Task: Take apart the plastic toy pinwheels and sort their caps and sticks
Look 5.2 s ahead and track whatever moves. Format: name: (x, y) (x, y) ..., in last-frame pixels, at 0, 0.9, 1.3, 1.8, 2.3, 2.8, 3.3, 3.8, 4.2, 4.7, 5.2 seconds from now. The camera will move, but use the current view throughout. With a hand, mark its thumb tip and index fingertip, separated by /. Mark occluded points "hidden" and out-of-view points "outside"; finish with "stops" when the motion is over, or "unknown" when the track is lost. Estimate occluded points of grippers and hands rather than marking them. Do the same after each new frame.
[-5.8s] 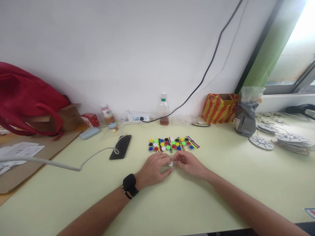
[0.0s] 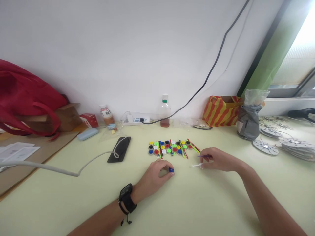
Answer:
white plastic pinwheel: (200, 165) (208, 160) stops
blue pinwheel cap: (171, 170) (169, 162) (169, 163) (169, 163) (171, 168) (168, 163) (168, 165) (171, 165) (169, 161) stops
blue pinwheel stick: (203, 156) (169, 158) (169, 164) (172, 165) (172, 171) (165, 165) (166, 167) (172, 168) (171, 164) (171, 167) (171, 164)
left hand: (172, 174)/(174, 171) (172, 177)/(172, 160) (173, 167)/(174, 162) (172, 166)/(173, 161) (175, 173)/(176, 168) (171, 168)/(169, 163) (172, 170)/(168, 167) (170, 167)/(171, 160) (168, 164)/(168, 158) stops
right hand: (203, 167)/(203, 166) (178, 161)/(180, 161) (174, 166)/(175, 165) (174, 168)/(173, 169) (174, 166)/(173, 160) (175, 165)/(173, 161) (177, 165)/(177, 169) (179, 161)/(176, 159) (179, 163)/(176, 149) (177, 163)/(179, 163) (178, 165)/(174, 152)

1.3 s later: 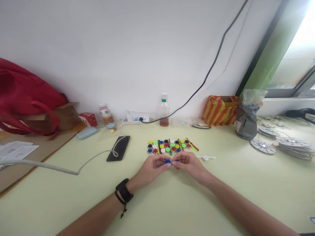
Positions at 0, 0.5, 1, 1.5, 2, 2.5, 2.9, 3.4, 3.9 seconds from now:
blue pinwheel stick: (167, 163) (170, 164) (170, 169) (164, 164) (164, 166) (170, 166) (170, 162) (170, 165) (170, 162)
left hand: (171, 165)/(172, 161) (170, 164)/(171, 160) (173, 171)/(174, 166) (170, 166)/(168, 161) (170, 168)/(166, 165) (169, 165)/(169, 159) (167, 162)/(167, 157) stops
right hand: (172, 164)/(173, 163) (172, 166)/(172, 167) (173, 165)/(171, 159) (173, 164)/(171, 159) (175, 163)/(175, 167) (177, 159)/(174, 158) (177, 161)/(174, 147) (175, 161)/(178, 162) (176, 163)/(173, 151)

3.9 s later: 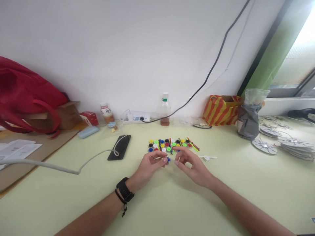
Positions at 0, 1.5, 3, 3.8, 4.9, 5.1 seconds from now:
white plastic pinwheel: (207, 158) (207, 158) (207, 158) (185, 166) (174, 170) (174, 170)
blue pinwheel cap: (168, 159) (167, 157) (167, 157) (165, 154) (166, 158) (163, 154)
blue pinwheel stick: (170, 161) (169, 159) (169, 161) (167, 157) (168, 160) (165, 154)
left hand: (167, 160)/(168, 156) (167, 158)/(167, 154) (167, 158)/(167, 154) (165, 154)/(164, 151) (166, 157)/(164, 157) (163, 154)/(163, 152)
right hand: (177, 163)/(174, 150) (177, 161)/(188, 176) (177, 160)/(189, 169) (189, 168)/(190, 171) (184, 159)/(183, 162) (182, 160)/(179, 159)

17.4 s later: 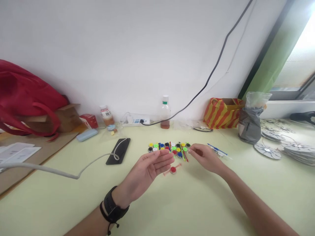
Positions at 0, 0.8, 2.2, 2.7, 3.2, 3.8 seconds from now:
red plastic pinwheel: (173, 170) (173, 169) (168, 165) (168, 164) (169, 167) (192, 146)
left hand: (159, 152)/(168, 152) (162, 157)/(161, 153) (167, 164)/(168, 160) (167, 164)/(167, 160) (167, 165)/(169, 161) (170, 170)/(169, 163)
right hand: (189, 151)/(193, 158) (175, 170)/(173, 173) (172, 169)/(171, 164) (175, 168)/(174, 165) (172, 170)/(169, 165) (193, 148)/(190, 147)

